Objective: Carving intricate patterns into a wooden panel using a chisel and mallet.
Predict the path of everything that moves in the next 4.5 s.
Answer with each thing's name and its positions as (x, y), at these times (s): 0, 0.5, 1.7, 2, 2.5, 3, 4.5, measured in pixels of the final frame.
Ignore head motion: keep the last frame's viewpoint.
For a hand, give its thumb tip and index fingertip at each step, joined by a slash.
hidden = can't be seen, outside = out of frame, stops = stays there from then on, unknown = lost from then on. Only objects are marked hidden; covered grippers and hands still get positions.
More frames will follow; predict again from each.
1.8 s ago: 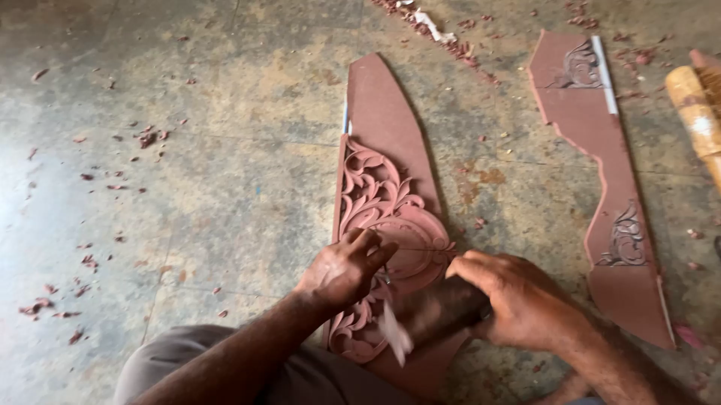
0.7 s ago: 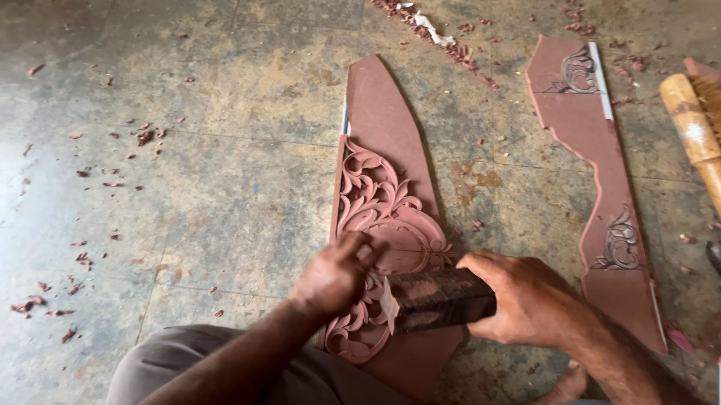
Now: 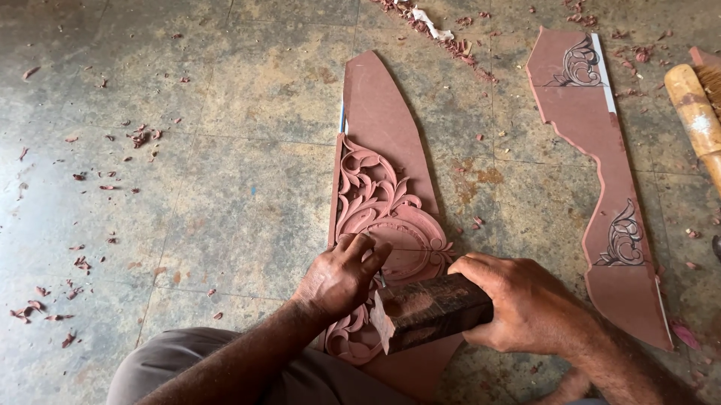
dark wooden block mallet: (448, 306) (449, 307) (445, 307) (444, 309) (450, 314) (447, 310) (486, 213)
left hand: (366, 271)/(388, 245) (371, 269)/(387, 245) (368, 281)/(389, 252) (381, 289)/(384, 249) (364, 276)/(383, 248) (369, 275)/(386, 249) (360, 179)/(358, 170)
right hand: (466, 338)/(448, 269) (464, 326)/(441, 277) (462, 337)/(447, 271) (464, 340)/(443, 271) (465, 331)/(440, 276) (462, 325)/(442, 279) (491, 245)/(506, 212)

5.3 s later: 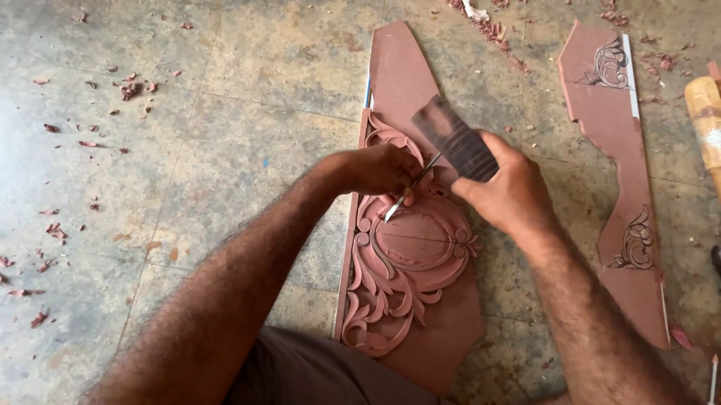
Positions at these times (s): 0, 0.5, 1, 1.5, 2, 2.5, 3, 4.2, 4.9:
dark wooden block mallet: (466, 151) (476, 135) (458, 125) (447, 130) (474, 165) (478, 164) (487, 167) (491, 198) (492, 206)
thin steel chisel: (410, 189) (408, 184) (402, 183) (401, 183) (400, 179) (408, 192) (410, 199) (418, 203) (422, 202)
left hand: (412, 188)/(424, 187) (407, 195)/(405, 192) (399, 187)/(401, 191) (401, 186)/(401, 188) (401, 187)/(408, 184) (401, 202)/(410, 195) (403, 214)/(408, 206) (403, 214)/(413, 212) (403, 221)/(413, 219)
right hand: (459, 184)/(474, 139) (463, 171)/(479, 135) (450, 162)/(466, 124) (448, 168)/(451, 124) (461, 199)/(470, 167) (454, 192)/(472, 159) (467, 199)/(483, 157) (475, 219)/(497, 189) (471, 228)/(496, 186)

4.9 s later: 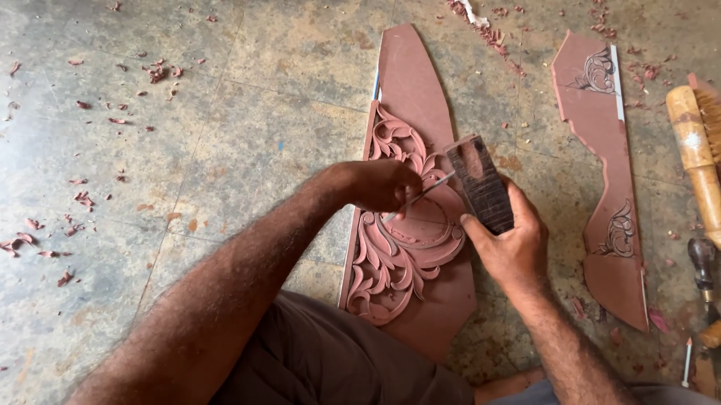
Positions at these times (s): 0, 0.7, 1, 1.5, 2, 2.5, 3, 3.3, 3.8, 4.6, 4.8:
dark wooden block mallet: (487, 198) (498, 192) (482, 200) (498, 187) (488, 186) (484, 193) (504, 181) (490, 188) (495, 185) (508, 186) (519, 182)
left hand: (403, 212)/(413, 210) (403, 207)/(410, 211) (402, 216)/(408, 212) (402, 205)/(410, 206) (398, 208)/(407, 210) (396, 225)/(406, 216) (403, 202)/(407, 207) (403, 214)/(412, 212) (402, 209)/(409, 208) (399, 222)/(402, 220) (347, 136)/(347, 137)
right hand: (467, 217)/(490, 180) (472, 208)/(497, 178) (466, 217)/(495, 175) (476, 203)/(505, 164) (468, 205)/(493, 174) (464, 213)/(489, 173) (475, 197)/(505, 165) (468, 208)/(494, 174) (471, 203)/(501, 163) (483, 207)/(507, 176) (493, 203)/(518, 174)

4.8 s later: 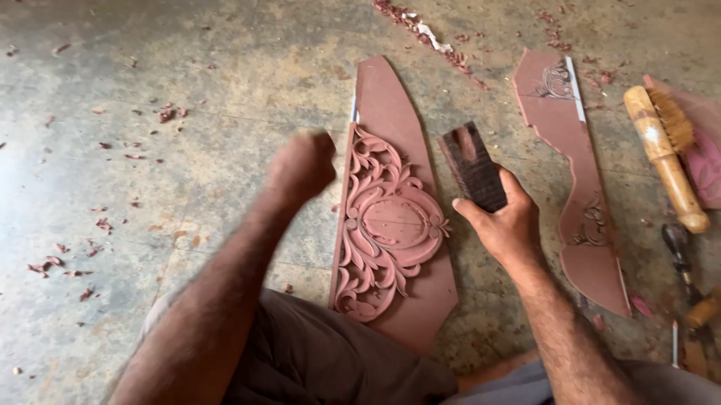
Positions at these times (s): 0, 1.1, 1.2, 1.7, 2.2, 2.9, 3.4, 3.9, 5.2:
dark wooden block mallet: (480, 180) (442, 189) (449, 182) (451, 182) (444, 188) (451, 189) (450, 188) (457, 184) (518, 216)
left hand: (326, 155)/(327, 156) (380, 219)/(387, 211) (382, 225)/(386, 212) (375, 204)/(385, 207) (379, 221)/(386, 220) (382, 216)/(387, 214) (383, 223)/(390, 219) (385, 215)/(392, 216) (381, 231)/(375, 221)
right hand: (459, 201)/(479, 174) (436, 210)/(446, 162) (440, 202)/(453, 159) (438, 200)/(451, 158) (436, 206)/(445, 159) (445, 209)/(450, 158) (447, 211)/(451, 161) (448, 205)/(454, 156) (514, 227)/(553, 210)

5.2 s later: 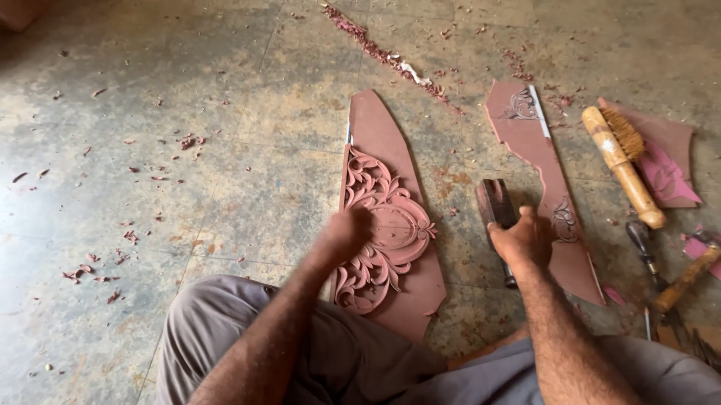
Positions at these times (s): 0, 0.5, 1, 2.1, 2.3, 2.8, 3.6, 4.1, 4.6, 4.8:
thin steel chisel: hidden hidden hidden hidden hidden hidden hidden hidden (419, 237) (433, 224)
reddish panel with carved oval and scrollwork: (388, 217) (388, 217) (393, 207) (388, 215) (388, 215) (388, 215) (388, 215) (394, 214) (401, 210) (401, 210)
left hand: (376, 233)/(371, 225) (333, 231)/(330, 244) (348, 213)/(349, 227) (373, 276)/(363, 274) unknown
right hand: (491, 227)/(524, 211) (460, 256)/(472, 263) (436, 274)/(451, 272) (478, 220)/(486, 212) unknown

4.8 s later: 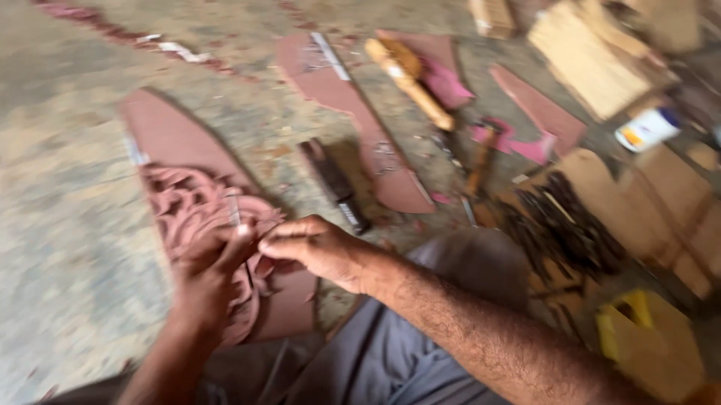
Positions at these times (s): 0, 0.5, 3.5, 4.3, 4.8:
thin steel chisel: (238, 219) (288, 225) hidden hidden hidden
reddish panel with carved oval and scrollwork: (220, 219) (220, 219) (227, 243) stops
left hand: (245, 237)/(253, 247) (279, 239)/(294, 236) (223, 319)/(183, 290) (216, 230)/(219, 233) (209, 231)/(211, 212)
right hand: (266, 246)/(256, 251) (321, 264)/(322, 274) unknown

